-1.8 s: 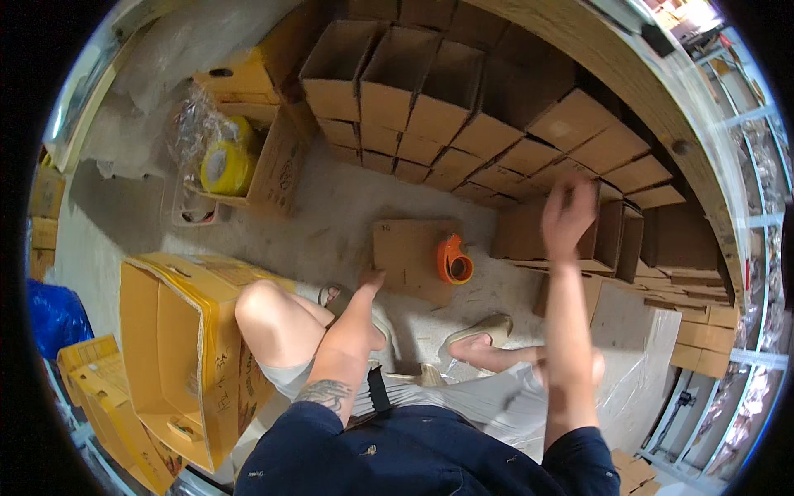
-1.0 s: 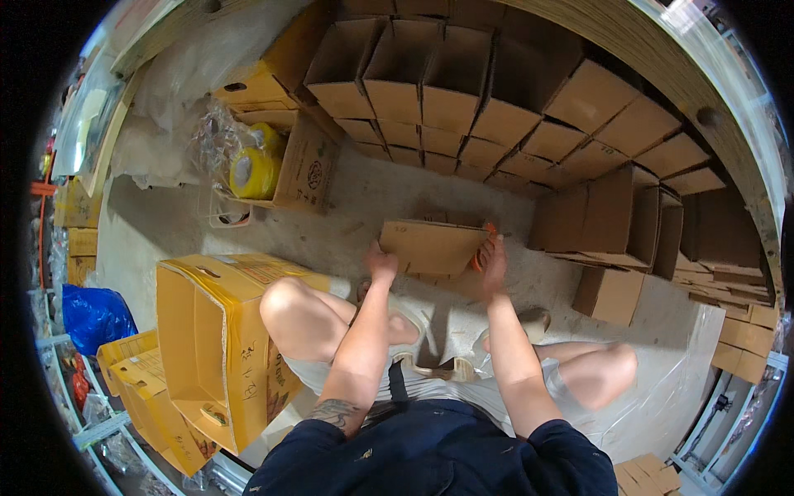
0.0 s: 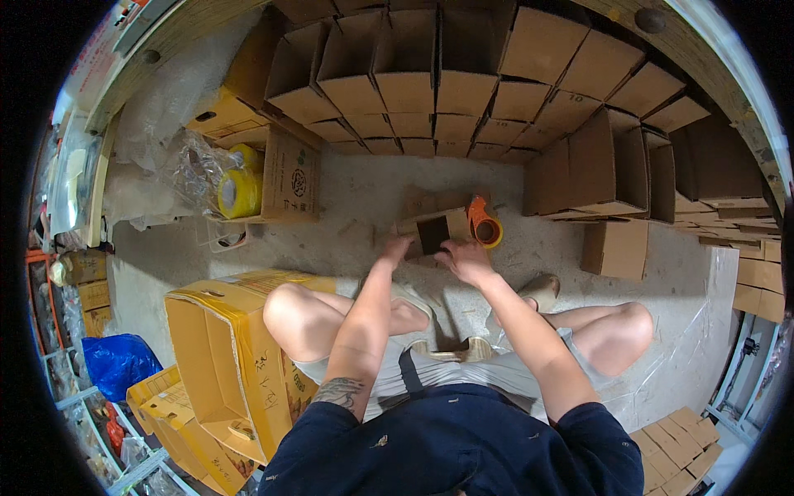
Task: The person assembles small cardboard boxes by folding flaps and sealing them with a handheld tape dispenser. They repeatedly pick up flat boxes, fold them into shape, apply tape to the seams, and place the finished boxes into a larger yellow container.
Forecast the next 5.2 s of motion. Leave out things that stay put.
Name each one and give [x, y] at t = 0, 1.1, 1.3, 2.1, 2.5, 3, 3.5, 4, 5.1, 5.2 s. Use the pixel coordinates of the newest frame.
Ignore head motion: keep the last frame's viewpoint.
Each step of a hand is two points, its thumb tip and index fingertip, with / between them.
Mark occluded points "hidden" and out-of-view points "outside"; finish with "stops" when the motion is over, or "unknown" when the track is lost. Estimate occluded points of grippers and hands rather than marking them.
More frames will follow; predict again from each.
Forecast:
orange tape dispenser: [484, 224] [484, 219] [485, 213] [454, 237] [452, 238] [444, 237] [449, 242] [447, 245] [494, 254] [482, 253]
small brown cardboard box: [434, 233] [435, 240] [435, 241] [434, 244] [427, 249] [437, 252] [436, 258] [424, 241] [439, 242] [437, 243]
left hand: [414, 232]/[401, 223] [413, 234]/[399, 221] [414, 235]/[401, 223] [399, 240]/[401, 241] [396, 235]/[387, 231] [398, 226]/[405, 227] [427, 230]/[431, 232] [400, 228]/[402, 236] stops
right hand: [434, 258]/[443, 245] [473, 241]/[482, 232] [487, 224]/[493, 218] [472, 262]/[474, 235] [474, 262]/[472, 230] [467, 259]/[467, 231] [470, 264]/[467, 236] [470, 265]/[465, 226] [506, 277]/[490, 247] [493, 269]/[478, 241]

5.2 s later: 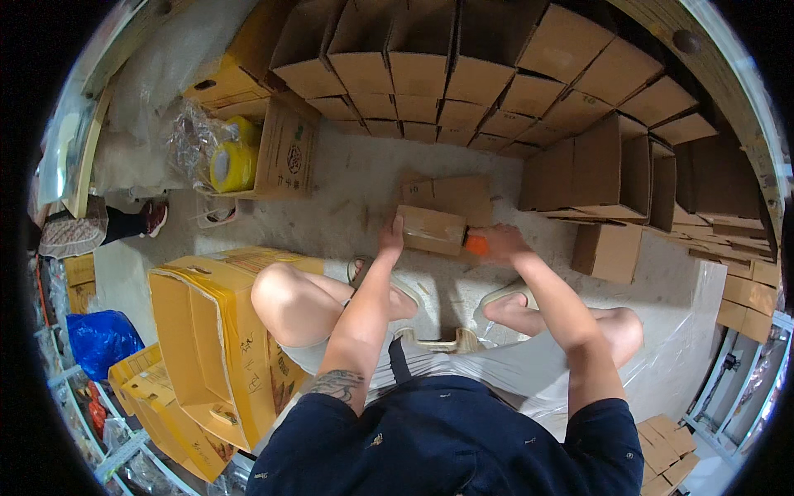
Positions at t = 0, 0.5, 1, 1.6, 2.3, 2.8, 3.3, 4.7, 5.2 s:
orange tape dispenser: [476, 244] [486, 219] [486, 224] [486, 224] [487, 225] [482, 225] stops
small brown cardboard box: [431, 231] [428, 231] [394, 236] [488, 25] stops
small brown cardboard box: [452, 196] [452, 196] [452, 196] [452, 196] [429, 214] [425, 215] [446, 232] [446, 226] [453, 221]
left hand: [400, 213]/[393, 216] [398, 213]/[392, 217] [352, 231]/[357, 233] [406, 244]/[409, 246] [427, 242]/[422, 240] [380, 230]/[374, 224] [386, 213]/[366, 208] [414, 226]/[399, 211] [415, 224]/[398, 212]
right hand: [486, 261]/[474, 232] [474, 235]/[481, 217] [424, 215]/[429, 207] [501, 25]/outside [484, 244]/[492, 226] [477, 224]/[483, 221] [444, 235]/[456, 221] [462, 234]/[467, 220] [479, 228]/[487, 229]

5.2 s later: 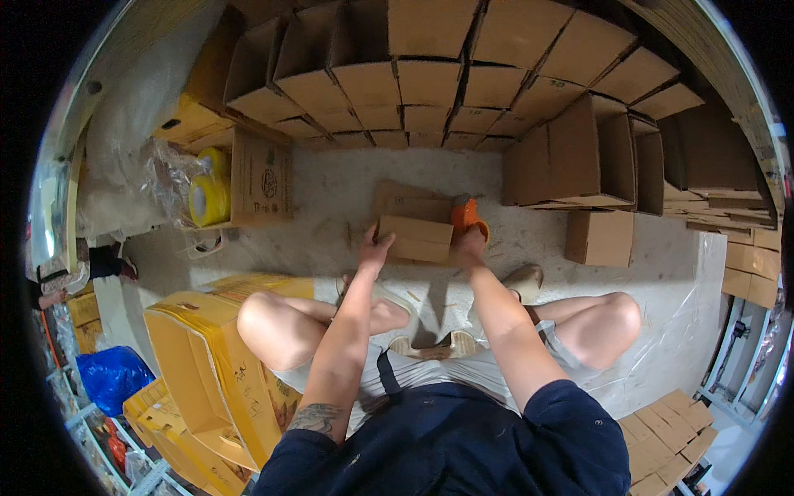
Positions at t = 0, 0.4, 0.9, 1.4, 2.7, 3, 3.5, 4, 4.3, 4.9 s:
orange tape dispenser: [468, 218] [428, 237] [422, 237] [413, 240] [479, 233] stops
small brown cardboard box: [414, 238] [404, 238] [409, 248] [399, 238] [414, 237] [400, 237] [357, 208] [304, 195] [312, 63] [338, 28]
small brown cardboard box: [421, 208] [421, 208] [421, 208] [421, 208] [421, 208] [421, 208] [421, 208] [421, 208] [421, 208] [405, 236]
left hand: [395, 233]/[378, 222] [389, 231]/[384, 227] [398, 221]/[401, 228] [377, 225]/[366, 228] [385, 223]/[380, 226] [355, 223]/[362, 232] [337, 224]/[355, 208] [332, 212]/[335, 205] [378, 259]/[374, 261] [402, 248]/[394, 247]
right hand: [464, 227]/[473, 228] [446, 261]/[456, 230] [437, 262]/[444, 230] [423, 264]/[415, 224] [467, 222]/[462, 218] [444, 218]/[439, 218] [393, 208]/[389, 200] [352, 175]/[351, 150] [336, 48]/[304, 23] [461, 189]/[462, 171]

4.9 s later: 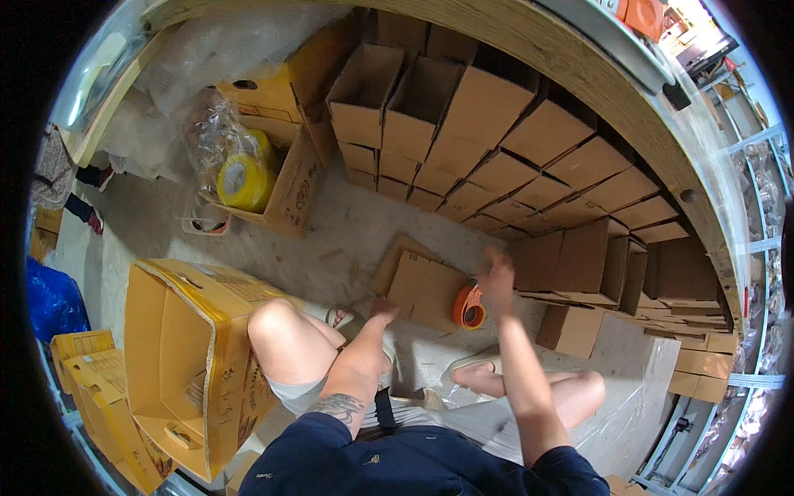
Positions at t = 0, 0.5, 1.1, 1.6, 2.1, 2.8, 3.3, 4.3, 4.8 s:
orange tape dispenser: [469, 306] [466, 303] [471, 305] [471, 305] [471, 305] [471, 305] [465, 302] [436, 287] [432, 291]
left hand: [394, 300]/[385, 297] [377, 281]/[377, 274] [383, 275]/[360, 257] [387, 281]/[387, 262] [399, 284]/[389, 266] [401, 286]/[388, 260] [401, 276]/[390, 256] [397, 264]/[399, 268] [411, 272]/[415, 274]
right hand: [483, 264]/[488, 250] [457, 306]/[463, 300] [441, 297]/[454, 285] [433, 287]/[453, 264] [426, 314]/[433, 302] [423, 323]/[429, 297] [454, 302]/[460, 304] [444, 315]/[453, 293] [442, 321]/[453, 299]

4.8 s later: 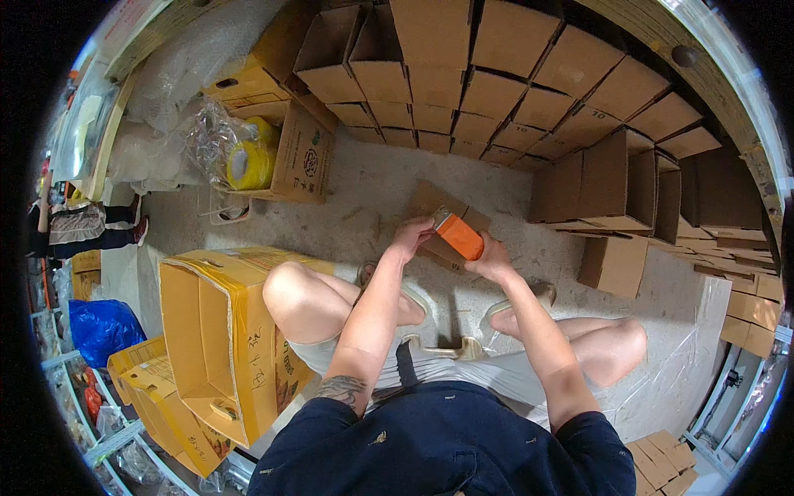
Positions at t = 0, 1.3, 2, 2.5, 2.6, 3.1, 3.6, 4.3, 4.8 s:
orange tape dispenser: [458, 234] [435, 235] [488, 264] [501, 255] stops
small brown cardboard box: [439, 246] [425, 243] [440, 241] [437, 249] [435, 248] [419, 233] [396, 161] [361, 27] [363, 27]
small brown cardboard box: [437, 200] [437, 200] [437, 200] [437, 200] [437, 200] [437, 200] [437, 200] [437, 200] [445, 225]
left hand: [431, 217]/[436, 219] [421, 215]/[417, 211] [430, 228]/[416, 218] [426, 236]/[410, 231] [425, 235]/[411, 231] [391, 212]/[382, 215] [371, 201]/[375, 192] [400, 194]/[400, 186] [419, 225]/[410, 221]
right hand: [467, 263]/[478, 240] [441, 259]/[436, 230] [492, 281]/[484, 256] [482, 243]/[483, 235] [482, 229]/[474, 228] [458, 231]/[457, 229] [419, 188]/[415, 148] [387, 1]/outside [494, 256]/[502, 249]

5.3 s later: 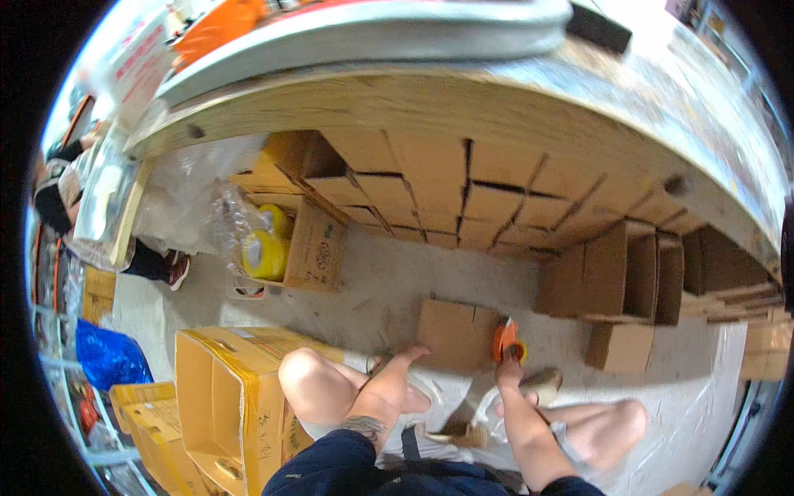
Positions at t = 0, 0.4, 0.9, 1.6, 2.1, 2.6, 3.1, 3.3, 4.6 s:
orange tape dispenser: [507, 343] [517, 340] [516, 341] [516, 341] [516, 341] [516, 338] [484, 317] [454, 337] [443, 338]
small brown cardboard box: [457, 336] [448, 343] [442, 346] [439, 328] [448, 328] [448, 335] [445, 334] [428, 331] [427, 331]
left hand: [430, 353]/[424, 349] [408, 339]/[398, 330] [417, 331]/[401, 321] [421, 342]/[417, 323] [445, 328]/[425, 299] [431, 324]/[411, 307] [430, 324]/[415, 313] [413, 313]/[406, 307] [427, 322]/[418, 323]
right hand: [501, 363]/[507, 352] [510, 325]/[507, 323] [470, 354]/[479, 349] [460, 317]/[485, 302] [474, 323]/[476, 318] [505, 340]/[519, 337] [481, 345]/[496, 322] [466, 360]/[475, 334] [448, 359]/[441, 330]

